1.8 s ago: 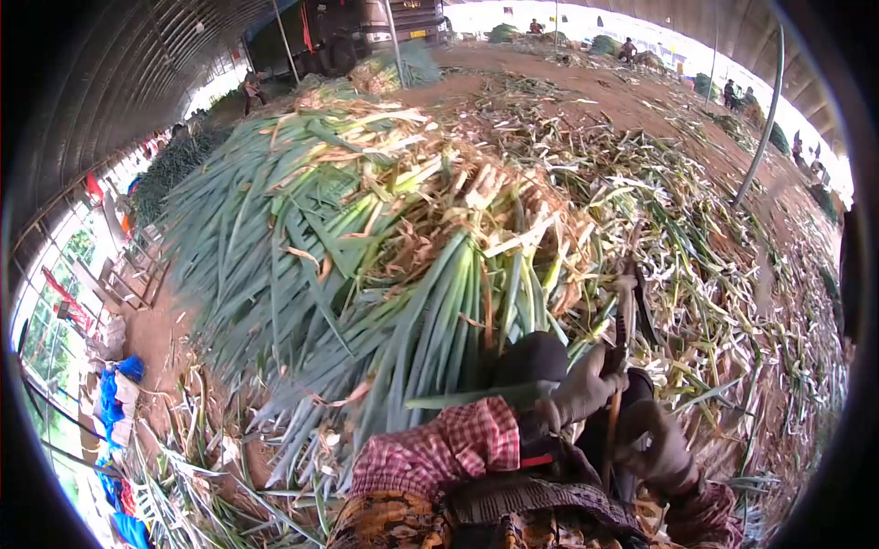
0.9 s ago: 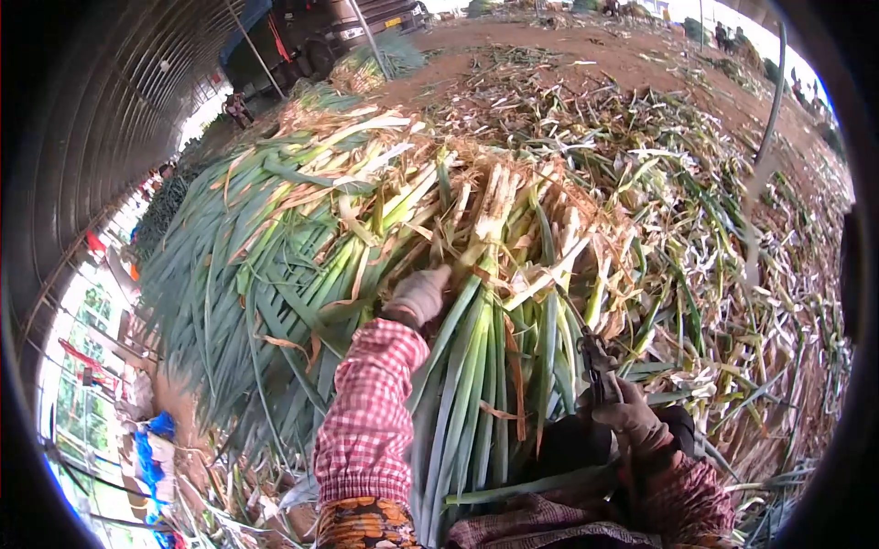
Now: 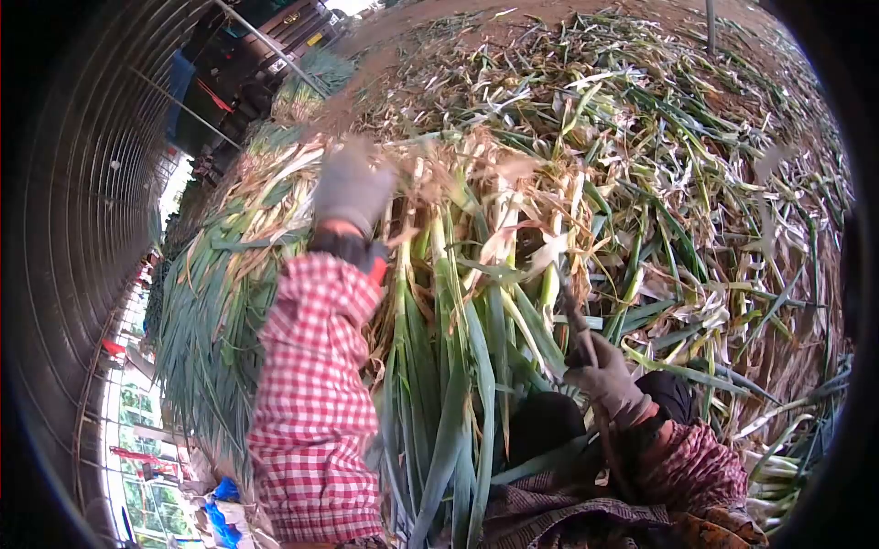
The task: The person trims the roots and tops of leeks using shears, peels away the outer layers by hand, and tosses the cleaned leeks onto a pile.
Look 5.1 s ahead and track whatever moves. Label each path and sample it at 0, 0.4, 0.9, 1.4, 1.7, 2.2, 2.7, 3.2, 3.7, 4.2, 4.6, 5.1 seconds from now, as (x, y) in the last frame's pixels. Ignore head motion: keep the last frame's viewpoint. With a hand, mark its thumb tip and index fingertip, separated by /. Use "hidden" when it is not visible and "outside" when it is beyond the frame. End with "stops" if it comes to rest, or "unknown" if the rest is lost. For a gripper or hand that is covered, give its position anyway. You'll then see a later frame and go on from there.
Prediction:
dark metal trimming tool with hose: (578, 329) (579, 332) (671, 296) (565, 388) (520, 409) (514, 271) (526, 393) (497, 251) (445, 265) (496, 392) (473, 431) (456, 294)
thick leek with long leaves: hidden hidden (463, 251) (444, 354) (456, 354) (469, 324) (458, 344) (468, 325) (474, 373) stops
leek with pale green stalk: hidden hidden hidden hidden hidden hidden hidden hidden (398, 287) (427, 341) (413, 350) (405, 332)
left hand: (391, 165)/(365, 144) (529, 231)/(509, 234) (494, 257)/(446, 234) (443, 365)/(452, 338) (463, 373)/(453, 364) (470, 349)/(458, 339) (389, 292)/(375, 284) (486, 370)/(460, 346) (415, 311)/(399, 306) (439, 361)/(422, 350) (400, 346)/(401, 338) (417, 359)/(397, 350)
right hand: (566, 381)/(565, 342) (572, 390)/(573, 348) (645, 331)/(651, 301) (572, 428)/(578, 356) (537, 457)/(535, 389) (505, 314)/(513, 259) (549, 443)/(541, 372) (493, 295)/(496, 242) (447, 303)/(444, 264) (522, 449)/(509, 377) (500, 477)/(479, 415) (460, 328)/(458, 284)

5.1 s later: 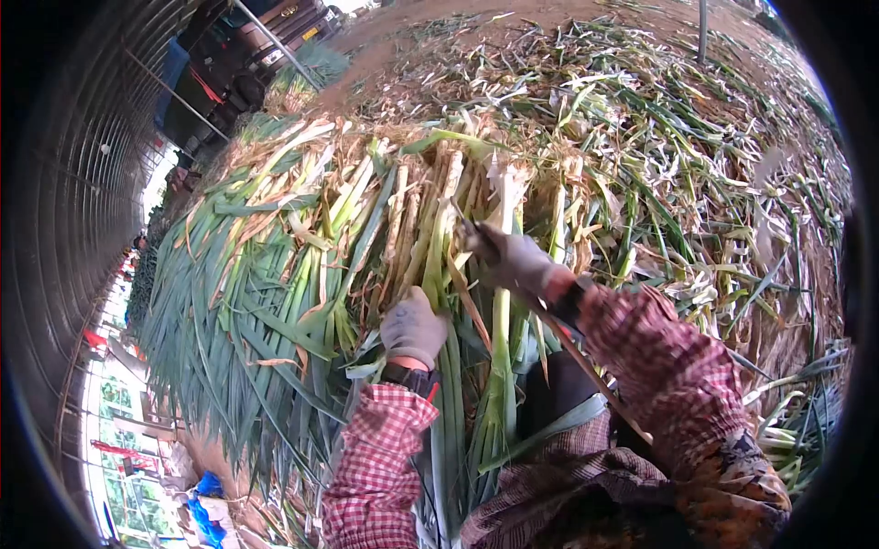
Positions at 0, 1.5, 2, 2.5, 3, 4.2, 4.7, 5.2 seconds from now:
dark metal trimming tool with hose: (481, 242) (592, 375) (591, 410) (579, 314) (612, 374) (507, 251) (519, 376) (487, 285)
leek with pale green stalk: (434, 274) (513, 320) (513, 320) (513, 320) (513, 320) hidden hidden hidden
leek with long white stalk: hidden (467, 321) (468, 324) (468, 314) (453, 301) (488, 370) stops
slender leek: hidden hidden hidden hidden hidden (415, 290) (424, 327) (389, 322)
left hand: (439, 310)/(417, 302) (484, 358)/(470, 348) (490, 361)/(472, 340) (490, 350)/(469, 338) (474, 344)/(465, 327) (463, 321)/(457, 318) (420, 326)/(413, 321) (324, 238)/(306, 233)
right hand: (486, 272)/(482, 234) (614, 433)/(606, 363) (616, 465)/(609, 393) (589, 356)/(578, 313) (628, 420)/(619, 345) (525, 288)/(508, 254) (555, 413)/(524, 352) (511, 320)/(493, 284)

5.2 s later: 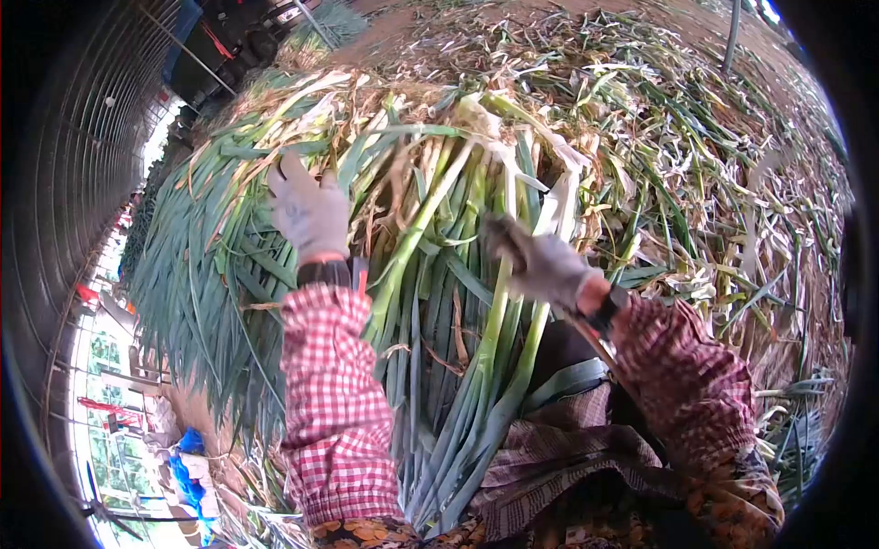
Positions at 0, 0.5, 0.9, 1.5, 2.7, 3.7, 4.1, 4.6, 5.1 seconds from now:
dark metal trimming tool with hose: (501, 239) (476, 298) (537, 259) (543, 234) (565, 267) (533, 301) (505, 199) (456, 228) (534, 293)
slender leek: (397, 268) (398, 258) (437, 281) (494, 269) hidden hidden hidden hidden hidden
leek with pale green stalk: hidden hidden hidden hidden (491, 210) (455, 235) (471, 247) hidden hidden
leek with white stalk: hidden hidden hidden hidden hidden hidden hidden (401, 226) (426, 231)
left hand: (338, 174)/(320, 169) (401, 283)/(385, 267) (443, 312)/(428, 298) (508, 307)/(477, 290) (475, 217)/(468, 231) (455, 256)/(438, 243) (483, 292)/(459, 272) (381, 256)/(368, 255) (436, 253)/(410, 230)
right hand: (522, 277)/(507, 238) (499, 344)/(476, 285) (538, 309)/(530, 249) (545, 272)/(548, 217) (588, 319)/(575, 249) (562, 347)/(547, 266) (508, 232)/(511, 201) (474, 267)/(454, 217) (556, 358)/(543, 277)

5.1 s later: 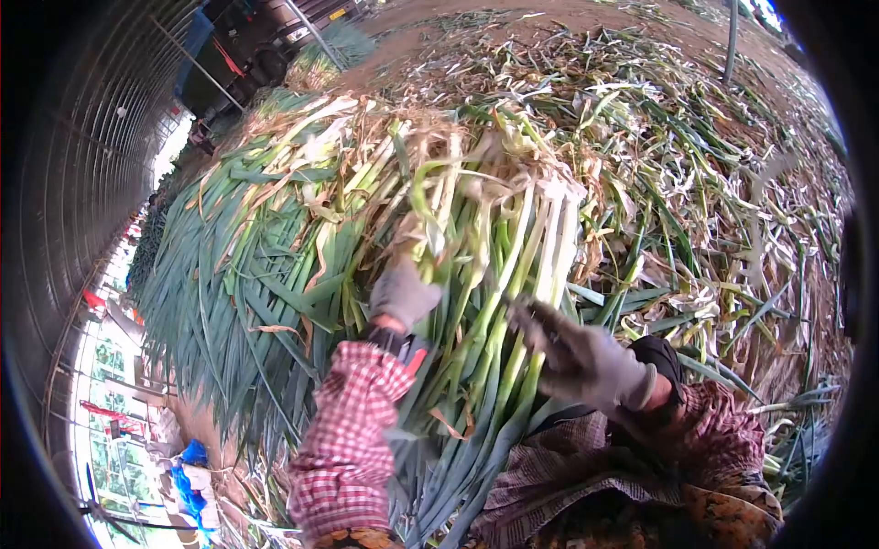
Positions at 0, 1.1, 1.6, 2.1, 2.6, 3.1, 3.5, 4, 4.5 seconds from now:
dark metal trimming tool with hose: (530, 324) (519, 279) (524, 281) (532, 268) (546, 363) (534, 204) (574, 229) (496, 283) (461, 241)
leek with white stalk: (429, 261) (463, 263) (472, 275) hidden hidden hidden hidden hidden hidden
thick leek with long leaves: hidden hidden (428, 253) (428, 259) (468, 297) (468, 297) (484, 268) (525, 318) (501, 312)
leek with green leaves: hidden hidden hidden hidden hidden hidden hidden (406, 265) (389, 289)
left hand: (438, 282)/(414, 259) (464, 303)/(442, 279) (475, 306)/(456, 293) (449, 271)/(449, 268) (443, 254)/(452, 268) (394, 58)/(356, 43) (502, 269)/(473, 258) (525, 330)/(516, 309) (391, 316)/(382, 315)
right hand: (551, 386)/(539, 308) (529, 324)/(528, 264) (531, 321)/(532, 262) (543, 328)/(535, 256) (569, 423)/(563, 346) (539, 255)/(539, 216) (571, 264)/(578, 215) (507, 319)/(488, 253) (472, 275)/(465, 237)

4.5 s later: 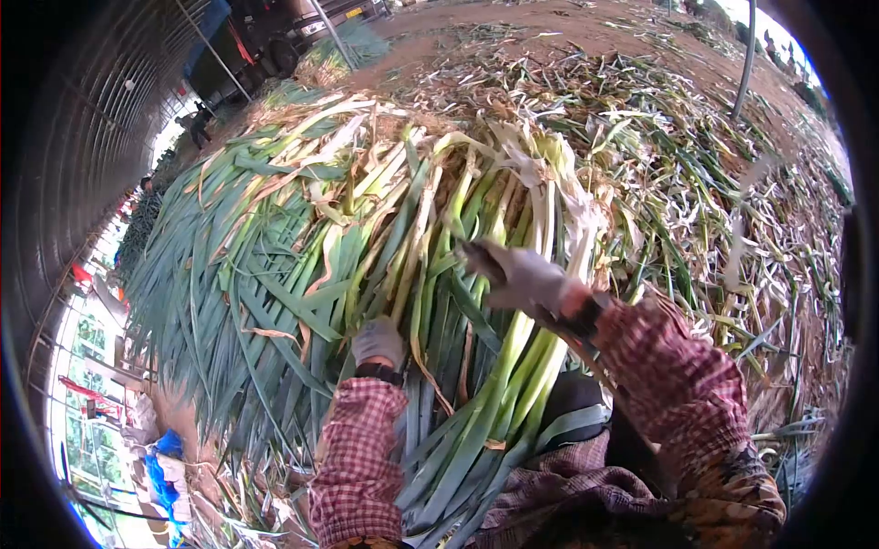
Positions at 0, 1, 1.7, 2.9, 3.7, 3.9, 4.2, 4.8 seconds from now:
dark metal trimming tool with hose: (481, 259) (532, 355) (552, 241) (531, 285) (560, 243) (543, 251) (542, 252) (476, 243)
leek with green leaves: (398, 302) (485, 286) (541, 271) hidden hidden hidden hidden hidden
leek with white stalk: hidden hidden (462, 216) (470, 248) (519, 297) (498, 290) stops
left hand: (395, 329)/(385, 327) (464, 306)/(453, 293) (525, 306)/(511, 293) (454, 291)/(446, 264) (519, 309)/(501, 298) (496, 252)/(485, 249) (420, 103)/(422, 115) (415, 272)/(400, 271)
right hand: (490, 296)/(485, 255) (551, 404)/(545, 334) (555, 269)/(549, 220) (544, 335)/(536, 268) (569, 278)/(554, 229) (566, 286)/(548, 243) (565, 285)/(548, 241) (486, 280)/(478, 237)

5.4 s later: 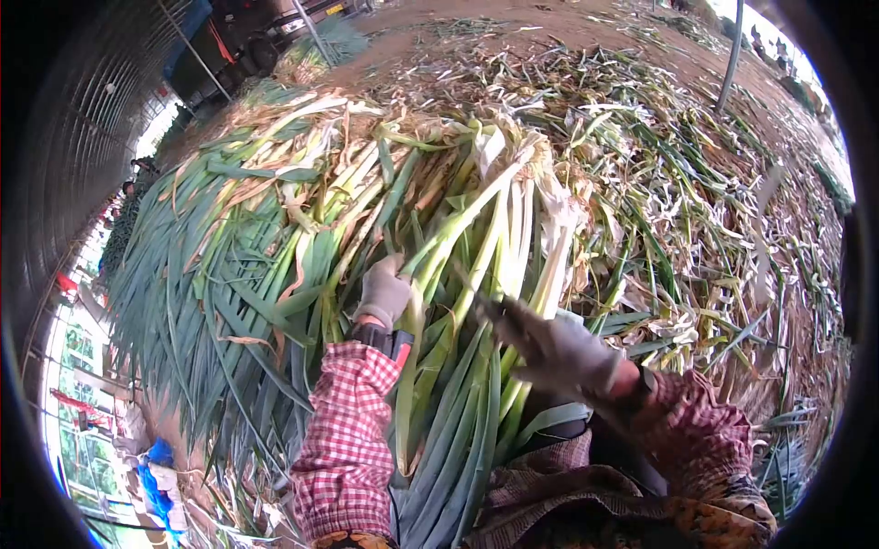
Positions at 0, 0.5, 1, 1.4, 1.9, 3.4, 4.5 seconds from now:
dark metal trimming tool with hose: (500, 318) (508, 218) (516, 275) (492, 284) (473, 239) (527, 330) (516, 261)
slender leek: (426, 268) (448, 264) (430, 250) (422, 308) (422, 299) hidden hidden
leek with green leaves: hidden hidden hidden hidden (349, 242) (450, 275) (440, 269)
left hand: (406, 276)/(402, 261) (429, 289)/(425, 284) (413, 263)/(400, 255) (419, 344)/(403, 334) (350, 262)/(346, 261) (449, 281)/(430, 286) (439, 293)/(425, 282)
right hand: (522, 363)/(499, 300) (503, 255)/(512, 210) (507, 328)/(517, 261) (499, 311)/(488, 264) (475, 277)/(461, 228) (543, 381)/(529, 312) (512, 299)/(519, 246)

